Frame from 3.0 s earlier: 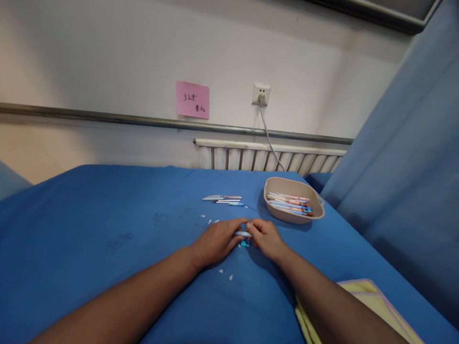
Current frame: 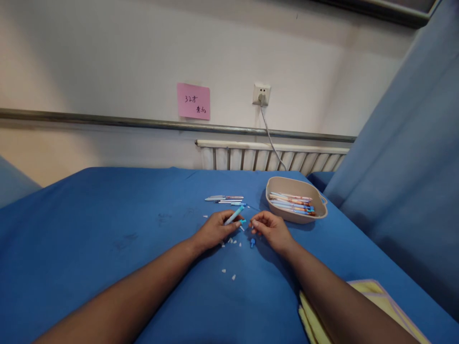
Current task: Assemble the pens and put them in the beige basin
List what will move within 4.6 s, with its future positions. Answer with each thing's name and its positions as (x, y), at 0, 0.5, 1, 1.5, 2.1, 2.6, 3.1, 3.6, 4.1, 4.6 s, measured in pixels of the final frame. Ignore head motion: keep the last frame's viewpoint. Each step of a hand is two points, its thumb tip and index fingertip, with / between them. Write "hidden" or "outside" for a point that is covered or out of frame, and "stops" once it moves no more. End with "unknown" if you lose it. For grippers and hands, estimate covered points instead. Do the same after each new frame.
light blue pen with teal end: (234, 215) (240, 223) (242, 225) (242, 224) (242, 226) (230, 210) (233, 210) (243, 219) (245, 220) (246, 222)
small white pen plunger: (252, 223) (253, 219) (254, 222) hidden hidden hidden hidden (252, 211) hidden hidden
left hand: (242, 224)/(244, 223) (242, 229)/(239, 236) (239, 231)/(243, 232) (239, 231)/(240, 235) (243, 233)/(242, 236) (241, 218)/(241, 220) (239, 213)/(242, 222) (247, 224)/(245, 235) (247, 226)/(246, 237) (247, 227)/(240, 240)
right hand: (252, 221)/(253, 223) (254, 217)/(257, 222) (256, 218)/(251, 222) (255, 219)/(257, 222) (253, 220)/(255, 224) (247, 233)/(238, 229) (247, 236)/(243, 234) (264, 210)/(262, 204) (263, 211)/(261, 205) (256, 216)/(255, 211)

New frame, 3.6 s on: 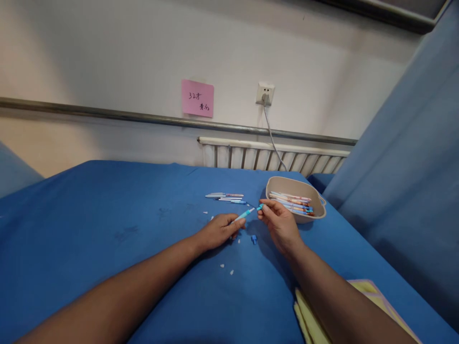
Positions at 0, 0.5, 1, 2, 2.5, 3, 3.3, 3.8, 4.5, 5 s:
light blue pen with teal end: (242, 216) (244, 218) (245, 219) (244, 204) (296, 187) (301, 190) (300, 194) hidden hidden hidden
teal pen topper: (260, 207) (259, 209) (255, 213) (253, 197) (308, 186) (312, 192) (310, 195) hidden hidden hidden
left hand: (246, 221)/(243, 232) (246, 223)/(245, 234) (246, 224)/(239, 237) (244, 213)/(243, 218) (292, 193)/(289, 193) (298, 193)/(295, 193) (297, 196)/(294, 197) (299, 185)/(296, 186) (198, 223)/(201, 220) (203, 214)/(207, 211)
right hand: (264, 208)/(262, 202) (262, 209)/(260, 204) (255, 213)/(254, 209) (256, 209)/(254, 211) (250, 212)/(249, 211) (250, 212)/(246, 210) (249, 212)/(245, 213) (251, 213)/(247, 210) (252, 220)/(248, 219) (239, 209)/(236, 202)

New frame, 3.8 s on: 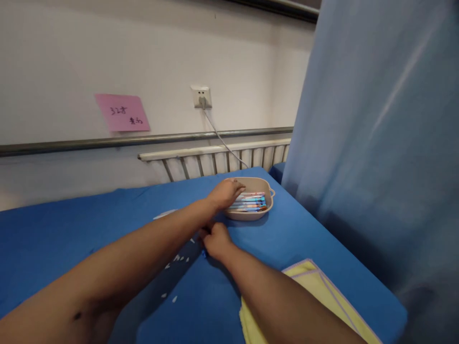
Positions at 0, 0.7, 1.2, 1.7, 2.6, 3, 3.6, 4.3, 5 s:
white pen refill tube: hidden hidden hidden (174, 227) (172, 222) (158, 269) (166, 252) stops
light blue upper pen barrel: (178, 227) (178, 227) (175, 235) (172, 243) (167, 249) stops
left hand: (244, 191)/(244, 191) (126, 268)/(136, 261) (139, 253)/(149, 246) (159, 237)/(167, 233) (144, 242)/(149, 241) (135, 267)/(143, 265) (145, 265)/(152, 265) stops
right hand: (199, 233)/(194, 231) (199, 241)/(197, 240) (191, 230)/(187, 223) (187, 234)/(185, 234) (185, 228)/(186, 231) (174, 255)/(180, 257) (183, 239)/(187, 243) (182, 242)/(186, 244) (181, 243)/(186, 245)

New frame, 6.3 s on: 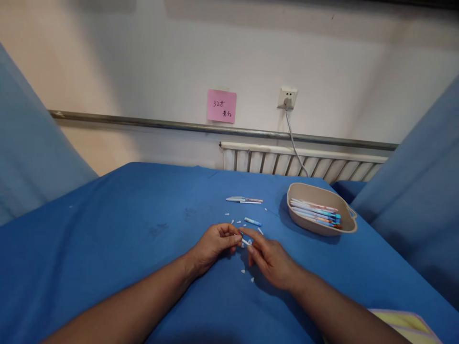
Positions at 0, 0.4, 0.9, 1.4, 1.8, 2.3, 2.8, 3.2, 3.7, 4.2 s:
white pen refill tube: (247, 243) (247, 246) (271, 217) (264, 222) (268, 218) (269, 219) (271, 217) (270, 215) (263, 222) (255, 234)
light blue upper pen barrel: (252, 222) (252, 222) (252, 222) (252, 221) (252, 222) (253, 228) (254, 234) stops
pale pen barrel with grey grip: (235, 199) (235, 199) (235, 199) (235, 199) (235, 199) (235, 199) (235, 199) (238, 198) (237, 215) (236, 229)
white pen refill tube: (251, 203) (251, 203) (251, 203) (251, 203) (251, 203) (251, 203) (251, 203) (251, 203) (248, 212) (247, 215)
left hand: (243, 239)/(239, 239) (247, 250)/(247, 244) (257, 224)/(260, 221) (246, 227)/(251, 222) (250, 227)/(254, 224) (247, 241)/(250, 237) (254, 221)/(257, 217) (236, 200)/(237, 201) (234, 213)/(236, 214) (232, 234)/(235, 232)
right hand: (249, 250)/(240, 231) (249, 253)/(237, 240) (272, 218)/(267, 210) (266, 223)/(258, 215) (269, 220)/(262, 211) (270, 220)/(263, 212) (272, 217)/(266, 209) (271, 215)/(265, 209) (265, 223)/(256, 216) (256, 236)/(246, 230)

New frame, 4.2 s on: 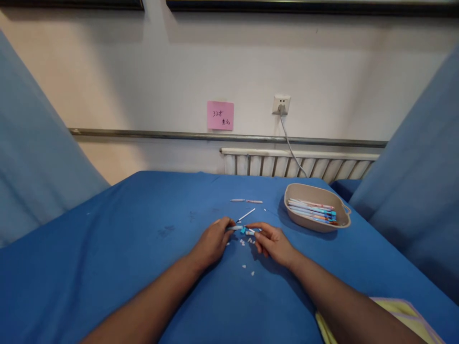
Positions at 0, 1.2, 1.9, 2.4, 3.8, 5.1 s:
light blue upper pen barrel: (253, 232) (253, 232) (253, 232) (253, 232) (260, 221) (251, 238)
pale pen barrel with grey grip: (235, 227) (261, 256) (249, 242) (232, 227) (238, 224) (239, 243)
left hand: (232, 233)/(235, 230) (258, 259)/(265, 261) (254, 240)/(259, 239) (236, 225)/(237, 221) (241, 230)/(242, 228) (246, 245)/(252, 246)
right hand: (253, 233)/(245, 228) (262, 221)/(251, 230) (278, 209)/(266, 218) (266, 217)/(264, 223) (266, 217)/(262, 223) (256, 234)/(255, 240)

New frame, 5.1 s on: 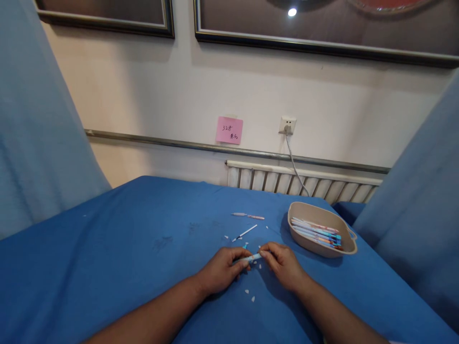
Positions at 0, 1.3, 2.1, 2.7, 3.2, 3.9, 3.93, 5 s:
light blue upper pen barrel: (255, 256) (262, 261) (262, 260) (260, 252) (243, 224) (241, 227) (242, 228) (242, 235)
pale pen barrel with grey grip: (244, 260) (245, 263) (245, 263) (247, 257) (235, 235) (231, 238) (232, 239) (231, 243)
left hand: (251, 264)/(256, 265) (252, 268)/(256, 251) (251, 271)/(256, 258) (252, 262)/(253, 264) (240, 238)/(241, 245) (242, 238)/(241, 242) (242, 239)/(242, 243) (242, 242)/(242, 248)
right hand: (261, 252)/(260, 259) (255, 265)/(256, 267) (253, 264)/(253, 265) (255, 261)/(254, 254) (276, 262)/(279, 260) (263, 250)/(262, 248) (263, 250)/(262, 248) (262, 246)/(260, 249)

